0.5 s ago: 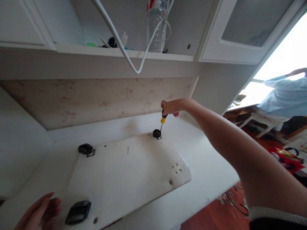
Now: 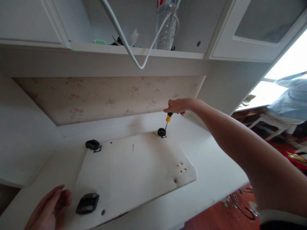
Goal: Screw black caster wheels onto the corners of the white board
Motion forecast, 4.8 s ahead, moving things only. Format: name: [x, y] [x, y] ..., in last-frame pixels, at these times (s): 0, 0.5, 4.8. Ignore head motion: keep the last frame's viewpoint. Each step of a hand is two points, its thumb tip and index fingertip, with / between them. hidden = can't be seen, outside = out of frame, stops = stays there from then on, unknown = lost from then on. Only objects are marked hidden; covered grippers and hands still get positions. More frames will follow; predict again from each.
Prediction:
left hand: [62, 193]/[60, 188] [63, 191]/[61, 189] [91, 151]/[89, 149]

